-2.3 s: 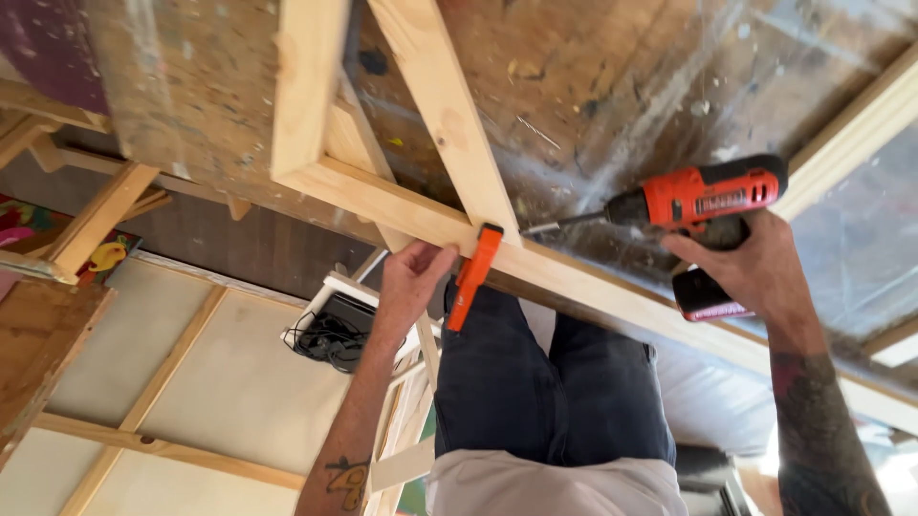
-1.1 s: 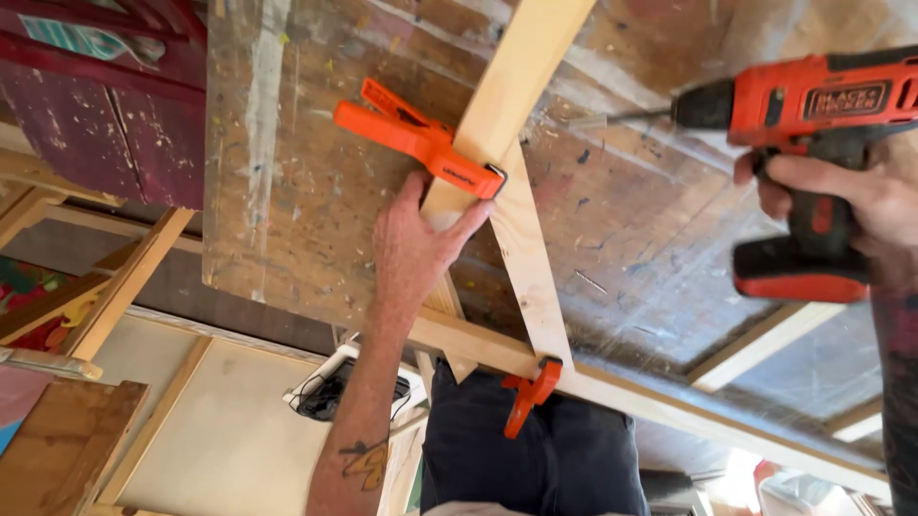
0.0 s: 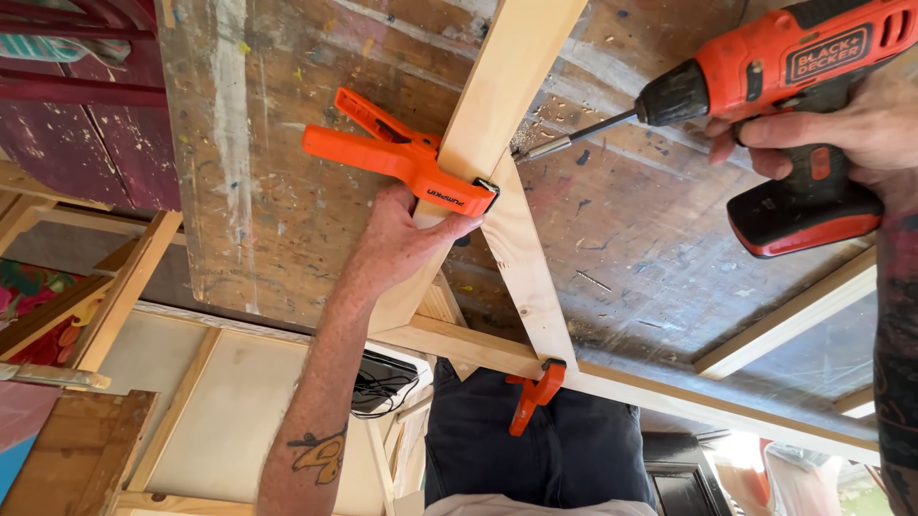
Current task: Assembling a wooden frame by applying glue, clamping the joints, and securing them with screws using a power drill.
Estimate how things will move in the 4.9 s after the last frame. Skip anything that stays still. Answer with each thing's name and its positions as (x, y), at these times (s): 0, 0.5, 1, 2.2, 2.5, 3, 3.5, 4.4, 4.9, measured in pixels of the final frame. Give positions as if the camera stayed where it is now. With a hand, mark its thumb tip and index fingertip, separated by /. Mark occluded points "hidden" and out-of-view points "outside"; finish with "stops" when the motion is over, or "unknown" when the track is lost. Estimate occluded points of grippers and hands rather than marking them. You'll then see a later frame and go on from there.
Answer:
orange and black cordless drill: (796, 86) (805, 78) (793, 69) (781, 53) (773, 52) (766, 53) (764, 61) (756, 53) (839, 119)
right hand: (751, 125)/(727, 104) (763, 120)/(736, 95) (749, 116)/(728, 91) (729, 72)/(770, 64) (716, 74)/(778, 62) (723, 65)/(782, 70) (707, 77)/(781, 76) (711, 67)/(778, 60) unknown

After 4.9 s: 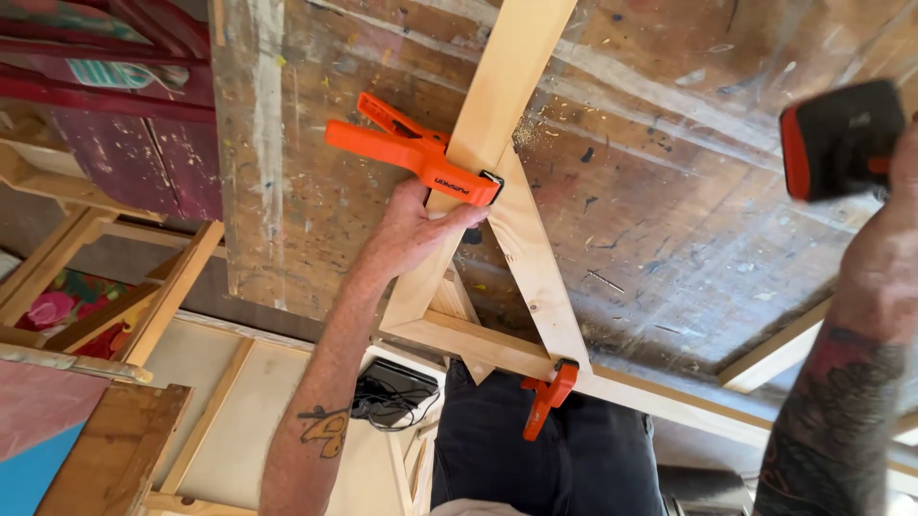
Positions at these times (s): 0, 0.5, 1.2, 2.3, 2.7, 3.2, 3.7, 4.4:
orange and black cordless drill: (838, 114) outside (899, 147) (833, 168) hidden hidden hidden hidden
orange spring clamp: (416, 152) (416, 152) (425, 154) (367, 126) (354, 102) stops
left hand: (486, 206)/(483, 189) (415, 237)/(399, 200) (385, 161)/(397, 122) (350, 149)/(342, 74) (386, 195)/(377, 114) (446, 239)/(443, 165) (459, 186)/(484, 141) (482, 150)/(494, 132)

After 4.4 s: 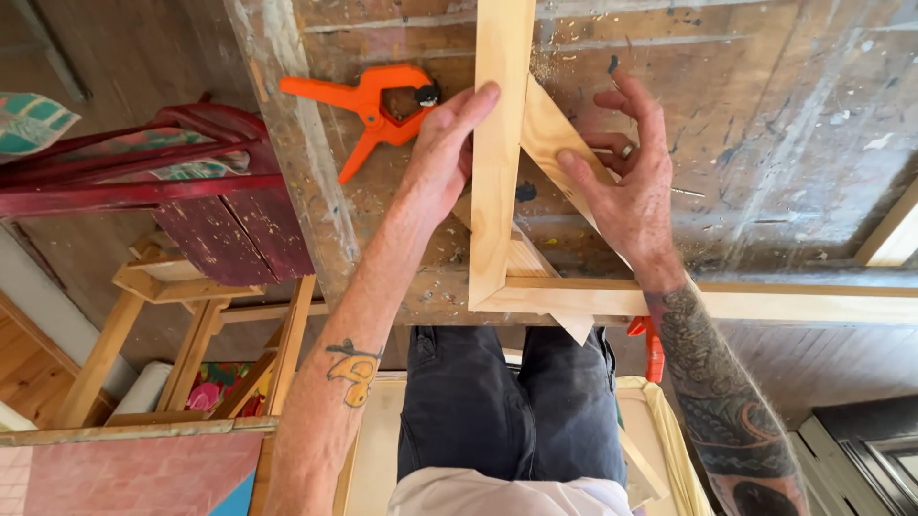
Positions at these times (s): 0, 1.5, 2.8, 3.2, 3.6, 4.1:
orange spring clamp: (650, 344) (650, 344) (663, 315) (654, 307) (666, 375) (849, 504)
left hand: (494, 97)/(503, 85) (538, 78)/(519, 67) (610, 300)/(682, 263) (591, 282)/(669, 255) (641, 344)/(680, 285) outside
right hand: (560, 151)/(613, 77) (537, 93)/(553, 66) (622, 344)/(642, 317) (629, 324)/(637, 320) (649, 380)/(659, 352) (802, 439)/(827, 441)

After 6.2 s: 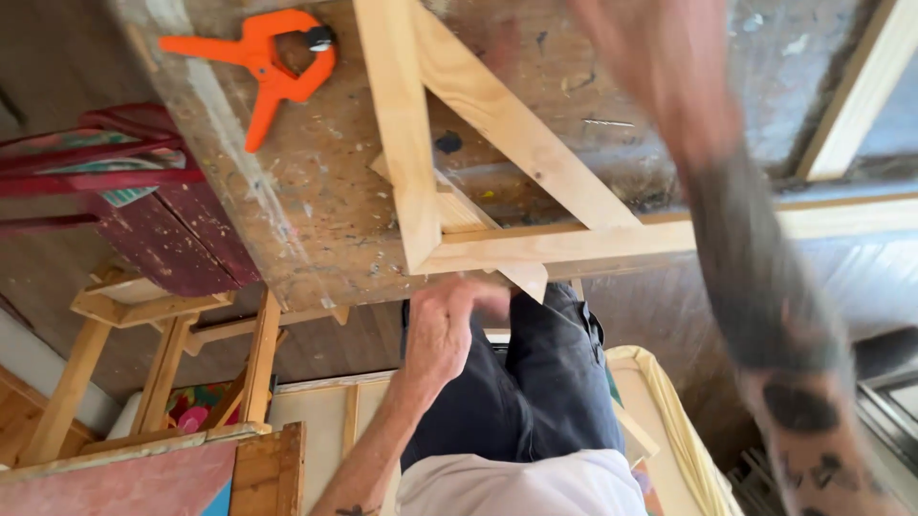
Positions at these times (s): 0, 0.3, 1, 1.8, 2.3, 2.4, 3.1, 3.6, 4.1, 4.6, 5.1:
left hand: (479, 279)/(504, 305) (537, 273)/(536, 207) (546, 255)/(555, 205) (548, 260)/(563, 202) (531, 256)/(564, 199) (527, 255)/(560, 194) (560, 266)/(582, 208) (630, 326)/(617, 252) (575, 387)/(604, 347) (521, 262)/(539, 209) (592, 295)/(634, 230)

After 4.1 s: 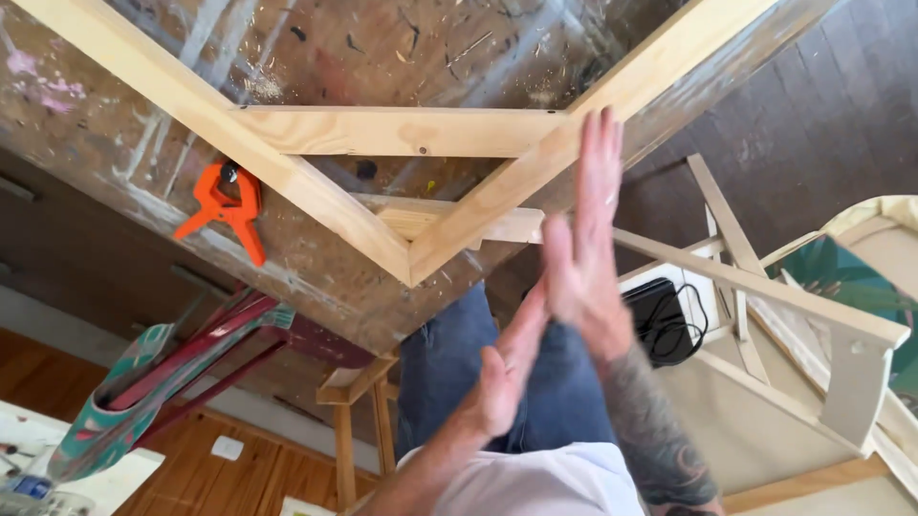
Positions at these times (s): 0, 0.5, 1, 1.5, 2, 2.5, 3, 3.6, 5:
left hand: (486, 352)/(557, 287) (496, 236)/(468, 184) (578, 227)/(567, 140) (581, 212)/(576, 127) (562, 224)/(552, 143) (544, 253)/(534, 180) (541, 275)/(570, 259) (489, 224)/(488, 198) (503, 167)/(510, 109)
right hand: (550, 226)/(588, 136) (539, 140)/(690, 81) (636, 126)/(690, 100) (638, 123)/(687, 88) (633, 124)/(687, 86) (636, 124)/(682, 85) (637, 165)/(668, 114) (533, 215)/(554, 144) (608, 135)/(559, 118)

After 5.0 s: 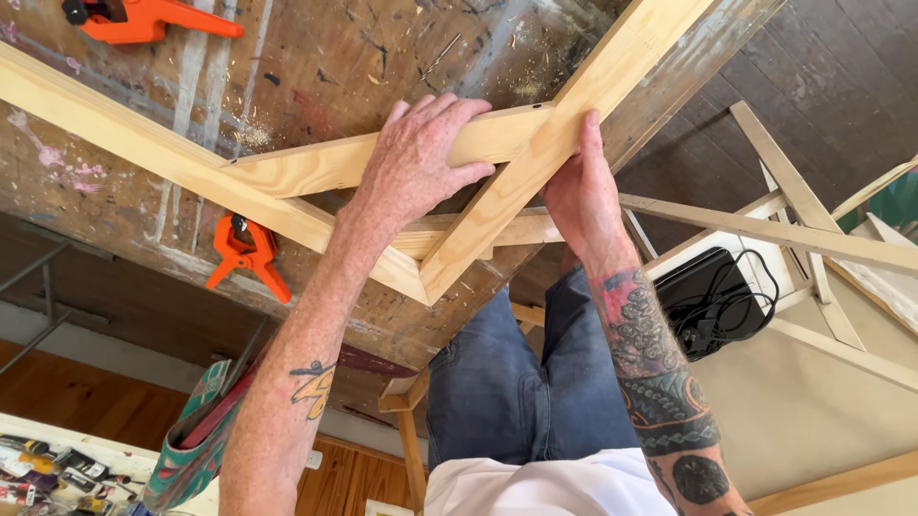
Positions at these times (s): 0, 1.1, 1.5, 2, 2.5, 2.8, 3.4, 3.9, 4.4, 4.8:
metal screw: (443, 52) hidden hidden hidden (267, 55) (321, 139) hidden hidden hidden outside
maroon chair with draped teal cloth: (244, 394) (244, 394) (244, 394) (244, 394) (244, 394) (235, 474) (211, 426) (186, 385) (91, 405) outside
left hand: (490, 168)/(486, 106) (316, 407)/(337, 306) (506, 463)/(486, 395) (452, 434)/(448, 413) (249, 414)/(202, 435) (228, 403)/(233, 412) (233, 400)/(234, 417) (234, 404)/(239, 400) (136, 371)/(156, 360) outside/(24, 360)
right hand: (593, 116)/(542, 103) outside/(370, 405) (455, 101)/(430, 82) (392, 36)/(397, 26) (282, 141)/(263, 128) (310, 212)/(296, 190) (249, 160)/(255, 141) outside (294, 93)/(308, 117) outside

